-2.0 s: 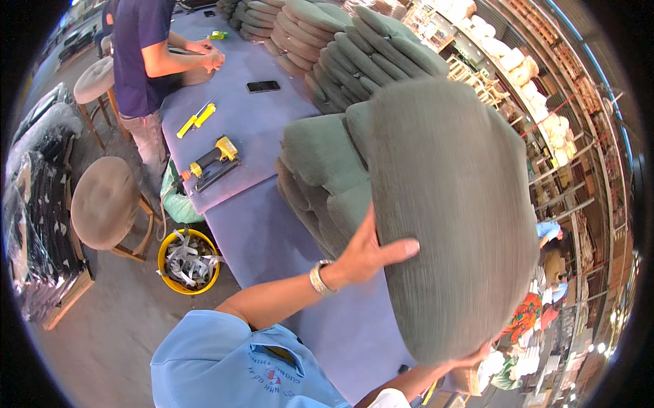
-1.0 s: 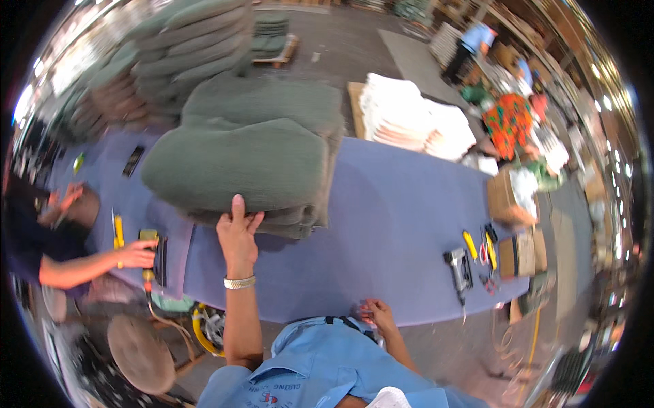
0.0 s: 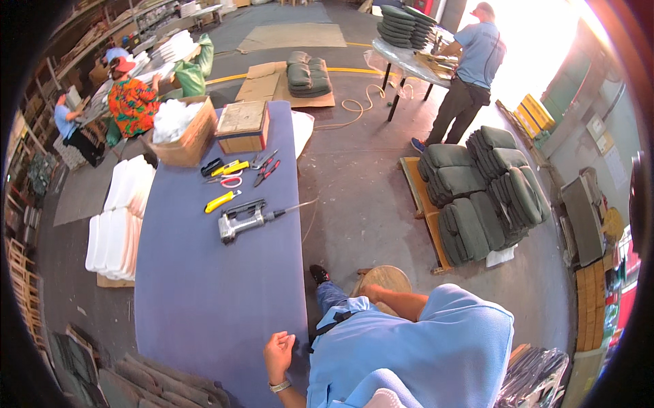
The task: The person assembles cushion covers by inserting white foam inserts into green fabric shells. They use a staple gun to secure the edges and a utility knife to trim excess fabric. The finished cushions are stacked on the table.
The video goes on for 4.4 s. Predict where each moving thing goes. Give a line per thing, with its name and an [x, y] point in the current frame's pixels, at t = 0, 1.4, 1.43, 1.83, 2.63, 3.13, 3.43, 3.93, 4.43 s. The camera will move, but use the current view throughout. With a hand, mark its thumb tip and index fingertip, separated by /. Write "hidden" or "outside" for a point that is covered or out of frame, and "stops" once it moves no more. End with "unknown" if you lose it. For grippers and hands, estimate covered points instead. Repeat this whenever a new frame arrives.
left hand: [291, 336]/[283, 334] [366, 190]/[369, 187] [365, 187]/[369, 184] [387, 188]/[389, 190] [447, 239]/[449, 246] [450, 220]/[449, 223] [468, 243]/[467, 247] [461, 296]/[460, 294] [428, 362]/[426, 361]
right hand: [357, 299]/[360, 300] [372, 262]/[372, 263] [373, 259]/[373, 262] [369, 265]/[367, 268] [373, 271]/[371, 270] [379, 249]/[374, 252] [399, 270]/[395, 271] [399, 319]/[397, 318] [381, 319]/[382, 316]

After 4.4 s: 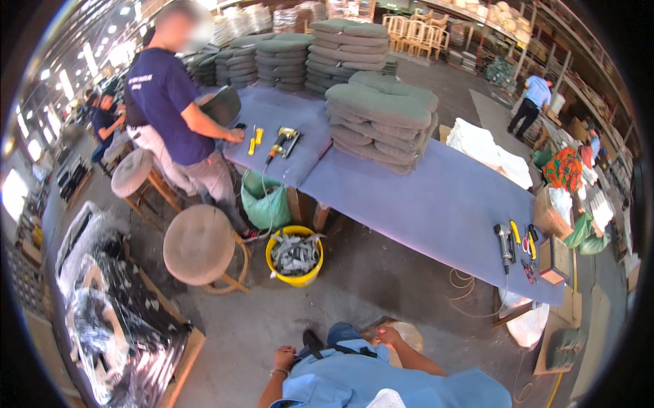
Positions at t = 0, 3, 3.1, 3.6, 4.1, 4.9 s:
green fabric cushion with white foam insert: [379, 104] [453, 86] [457, 116] [470, 166] [474, 175] [483, 178]
silver pneumatic staple gun: [505, 244] [505, 244] [505, 244] [500, 246] [506, 238] [537, 207]
left hand: [294, 347]/[293, 347] [450, 43]/[447, 31] [467, 74]/[464, 63] [485, 132]/[468, 124] [489, 138]/[476, 135] [504, 156]/[492, 142]
right hand: [375, 335]/[376, 339] [429, 222]/[427, 223] [450, 233]/[449, 233] [494, 258]/[499, 256] [505, 239]/[508, 239] [496, 133]/[491, 142]

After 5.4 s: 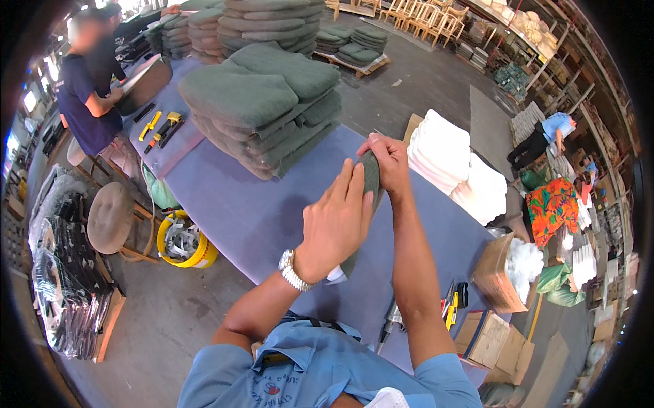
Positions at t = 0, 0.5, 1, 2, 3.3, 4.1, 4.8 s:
green fabric cushion with white foam insert: [363, 204] [381, 259] [355, 259] [371, 243] [382, 259] [292, 243] [263, 259]
left hand: [372, 201]/[360, 168] [405, 258]/[416, 235] [396, 208]/[390, 215] [374, 182]/[371, 197] [375, 203]/[378, 209] [241, 181]/[261, 188] [189, 208]/[211, 220]
right hand: [372, 139]/[362, 155] [402, 187]/[383, 183] [360, 231]/[344, 220] [353, 270]/[387, 224] [366, 292]/[396, 240] [338, 265]/[338, 244] [341, 271]/[340, 260]

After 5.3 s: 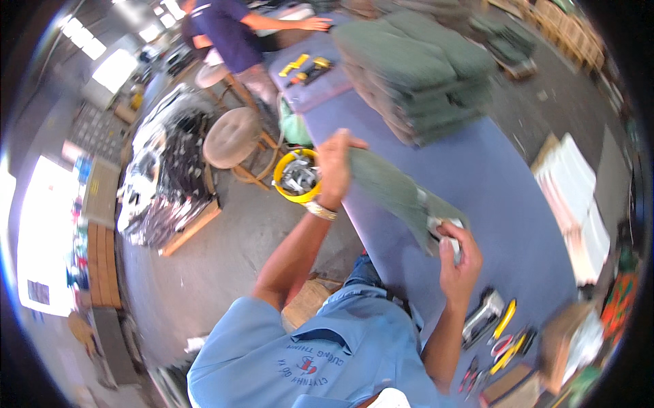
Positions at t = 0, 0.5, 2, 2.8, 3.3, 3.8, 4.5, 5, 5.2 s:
green fabric cushion with white foam insert: [404, 196] [465, 205] [445, 224] [457, 207] [485, 220] [485, 216] [453, 177] [488, 214] [474, 234]
left hand: [346, 132]/[362, 147] [493, 226]/[495, 190] [433, 231]/[437, 206] [442, 186]/[437, 186] [471, 239]/[479, 190] [484, 197]/[485, 175] [436, 76]/[457, 112] [475, 196]/[472, 206] [464, 216]/[454, 236]
right hand: [440, 241]/[447, 227] [503, 222]/[510, 216] [444, 214]/[437, 230] [446, 175]/[448, 200] [535, 212]/[518, 222] [539, 226]/[523, 226] [457, 209]/[471, 197] [484, 206]/[486, 212] [512, 210]/[499, 224]

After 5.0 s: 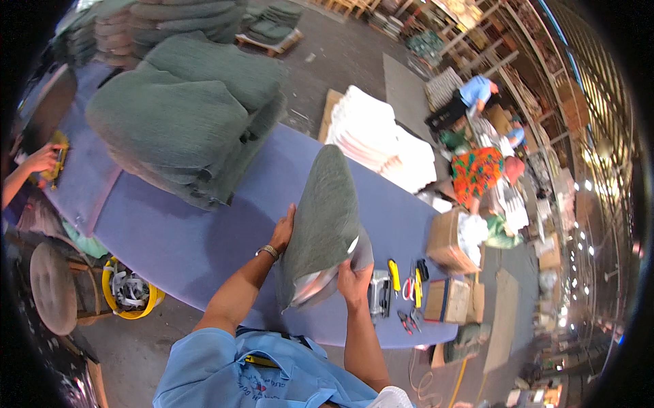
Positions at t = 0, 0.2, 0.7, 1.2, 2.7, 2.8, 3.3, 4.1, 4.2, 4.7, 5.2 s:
green fabric cushion with white foam insert: [325, 226] [324, 249] [314, 274] [334, 273] [324, 260] [326, 260] [324, 263] [336, 266] [334, 267] [340, 268] [353, 262]
silver pneumatic staple gun: [379, 294] [379, 294] [379, 294] [379, 294] [379, 294] [379, 294] [379, 294] [379, 294] [379, 294] [370, 290] [406, 261]
left hand: [295, 209]/[293, 214] [297, 233]/[296, 249] [331, 252]/[324, 240] [352, 214]/[352, 216] [347, 197]/[348, 207] [349, 201]/[349, 206] [350, 202]/[347, 207] [358, 214]/[359, 208] [358, 216]/[360, 208] [360, 221]/[363, 208] [364, 236]/[371, 216]
right hand: [337, 246]/[338, 244] [360, 227]/[351, 240] [350, 237]/[347, 250] [359, 226]/[367, 218] [359, 212]/[354, 215] [364, 212]/[357, 214] [367, 217]/[357, 218] [366, 239]/[367, 237] [368, 266]/[375, 265] [354, 290]/[374, 272] [396, 265]/[404, 255]

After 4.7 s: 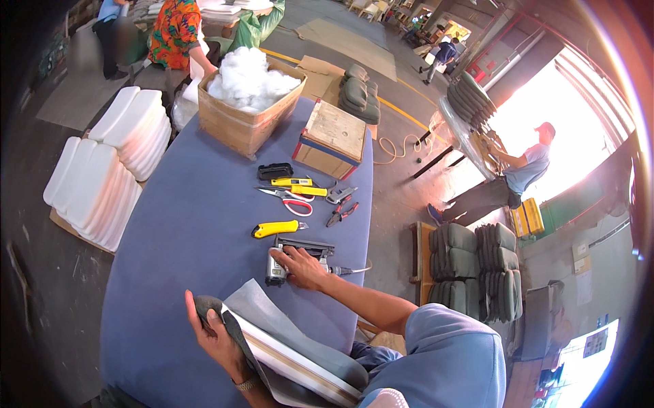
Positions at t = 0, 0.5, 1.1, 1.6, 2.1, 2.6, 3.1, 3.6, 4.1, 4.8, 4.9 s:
green fabric cushion with white foam insert: [281, 352] [277, 346] [271, 347] [269, 347] [283, 353] [290, 351] [293, 347] [296, 344] [295, 347] [248, 376] [257, 385]
silver pneumatic staple gun: [298, 263] [279, 255] [256, 290] [257, 288] [242, 300] [222, 293] [225, 295] [224, 294] [221, 297] [292, 294] [285, 290]
left hand: [208, 311]/[186, 294] [230, 308]/[198, 290] [240, 309]/[200, 289] [240, 307]/[201, 288] [232, 309]/[198, 289] [210, 309]/[192, 287] [197, 274]/[213, 286] [200, 269]/[211, 287] [196, 271]/[209, 285] [112, 370]/[140, 371] [115, 402]/[146, 400]
right hand: [293, 276]/[272, 249] [283, 277]/[265, 247] [274, 299]/[227, 283] [276, 289]/[219, 288] [270, 303]/[213, 298] [247, 295]/[208, 295] [250, 294]/[205, 295] [251, 295]/[215, 293] [247, 300]/[211, 295] [280, 311]/[260, 295] [269, 306]/[256, 289]

